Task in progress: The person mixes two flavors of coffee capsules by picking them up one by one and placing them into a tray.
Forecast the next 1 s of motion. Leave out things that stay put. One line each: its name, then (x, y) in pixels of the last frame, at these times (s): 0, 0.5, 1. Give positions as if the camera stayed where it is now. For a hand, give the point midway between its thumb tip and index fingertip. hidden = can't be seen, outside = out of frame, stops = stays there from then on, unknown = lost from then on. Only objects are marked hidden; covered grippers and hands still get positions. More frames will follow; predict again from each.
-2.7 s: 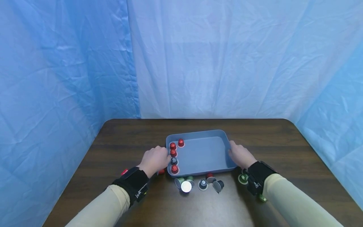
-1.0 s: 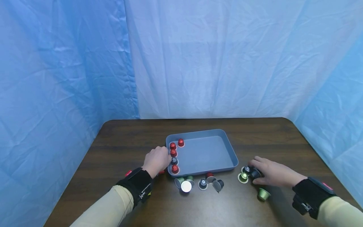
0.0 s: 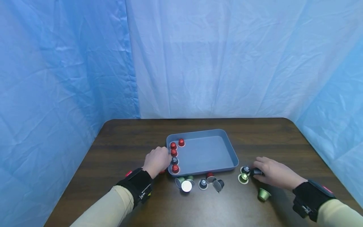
black coffee capsule: (256, 172) (258, 165) (256, 155)
right hand: (251, 174) (252, 167) (250, 157)

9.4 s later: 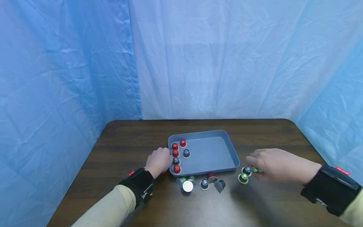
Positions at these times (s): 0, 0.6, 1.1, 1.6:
green coffee capsule: (255, 169) (246, 154) (236, 148) (215, 146)
right hand: (251, 171) (244, 156) (234, 151) (213, 149)

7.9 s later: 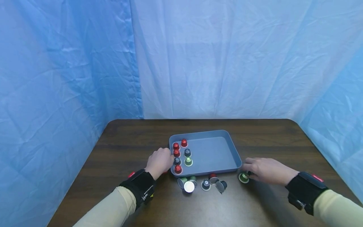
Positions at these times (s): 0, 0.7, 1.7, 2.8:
black coffee capsule: (249, 173) (251, 174) (256, 169) hidden
right hand: (243, 175) (246, 178) (252, 173) unknown

